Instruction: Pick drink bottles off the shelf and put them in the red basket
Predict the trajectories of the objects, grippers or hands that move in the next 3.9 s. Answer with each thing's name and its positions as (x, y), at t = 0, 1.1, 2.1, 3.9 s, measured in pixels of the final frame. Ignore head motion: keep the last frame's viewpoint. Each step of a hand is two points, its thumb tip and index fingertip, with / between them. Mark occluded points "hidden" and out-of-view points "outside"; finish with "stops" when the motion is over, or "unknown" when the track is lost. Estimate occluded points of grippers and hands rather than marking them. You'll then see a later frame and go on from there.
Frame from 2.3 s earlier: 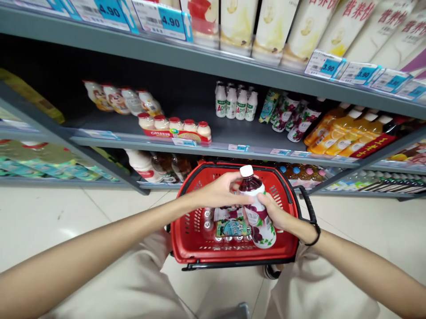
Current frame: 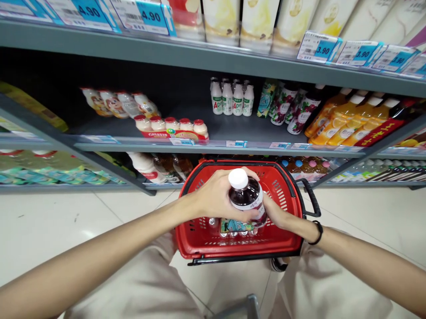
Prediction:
grape juice bottle with white cap: (248, 198) (248, 201) (247, 188) (250, 205)
left hand: (255, 212)/(258, 182) (255, 210)/(255, 180) (256, 198)/(252, 175) (252, 227)/(267, 203)

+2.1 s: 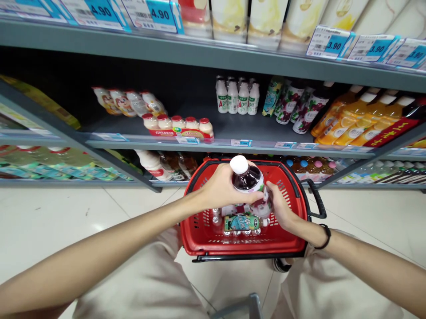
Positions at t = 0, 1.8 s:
grape juice bottle with white cap: (252, 187) (255, 204)
left hand: (262, 197)/(258, 174) (258, 227)/(274, 203)
right hand: (265, 183)/(259, 197) (273, 180)/(267, 185)

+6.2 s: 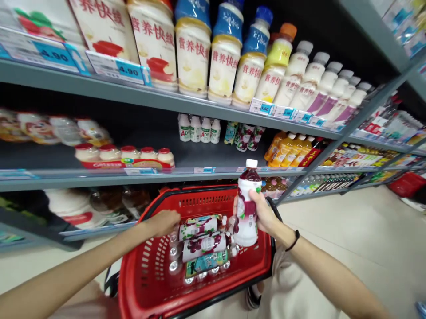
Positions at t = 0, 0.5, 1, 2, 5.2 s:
grape juice bottle with white cap: (248, 206) (229, 223) (219, 224) (217, 231) (219, 233)
left hand: (179, 223)/(176, 226) (229, 225)/(227, 201) (216, 210)/(218, 190) (228, 224)/(225, 205) (220, 253)/(231, 223)
right hand: (250, 187)/(241, 196) (220, 233)/(217, 216) (219, 216)/(205, 258) (218, 220)/(202, 240) unknown

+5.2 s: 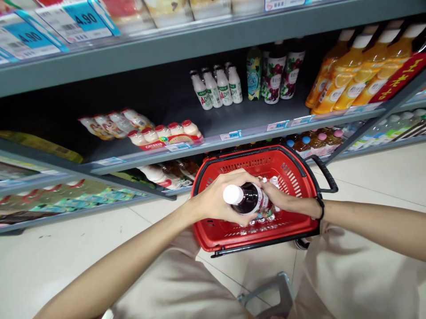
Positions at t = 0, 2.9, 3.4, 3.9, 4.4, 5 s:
grape juice bottle with white cap: (249, 198) (246, 193) (245, 191) (249, 175) (252, 184) (251, 186)
left hand: (254, 217)/(261, 189) (245, 212)/(251, 185) (246, 211)/(252, 182) (261, 188)/(256, 177) (255, 192)/(250, 182) (249, 196)/(246, 187)

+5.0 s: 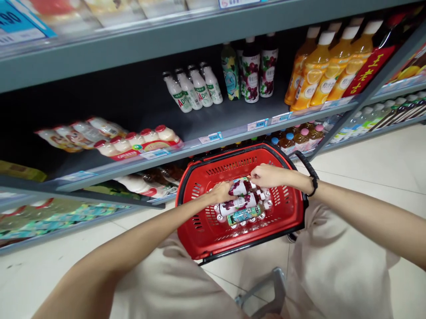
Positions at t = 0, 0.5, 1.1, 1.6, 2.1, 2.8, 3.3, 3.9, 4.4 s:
grape juice bottle with white cap: (251, 75) (251, 75) (251, 75) (251, 75) (251, 75) (249, 78) (252, 76) (259, 99) (247, 168)
left hand: (236, 198)/(233, 189) (238, 197)/(235, 187) (212, 178)/(210, 180) (199, 181)/(198, 183) (192, 176)/(195, 178) (191, 174)/(193, 177) (191, 175)/(193, 177) (194, 175)/(194, 178) (196, 178)/(194, 181)
right hand: (254, 180)/(260, 185) (254, 181)/(259, 187) (256, 184)/(260, 190) (255, 183)/(259, 188) (244, 181)/(247, 186) (243, 73)/(251, 74) (242, 77)/(250, 75) (243, 111)/(260, 97) (235, 149)/(235, 160)

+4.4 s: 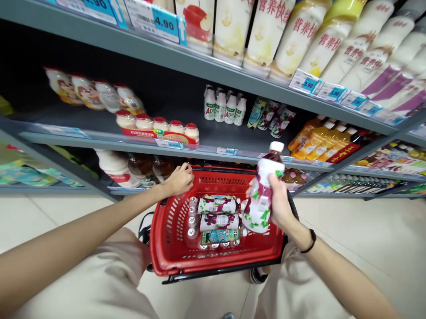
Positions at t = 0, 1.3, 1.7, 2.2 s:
grape juice bottle with white cap: (264, 191) (228, 200) (229, 206) (232, 206)
left hand: (194, 183)/(190, 185) (225, 164)/(229, 162) (235, 222)/(239, 191) (234, 224)/(245, 196)
right hand: (269, 173)/(257, 180) (233, 192)/(216, 212) (230, 201)/(221, 210) unknown

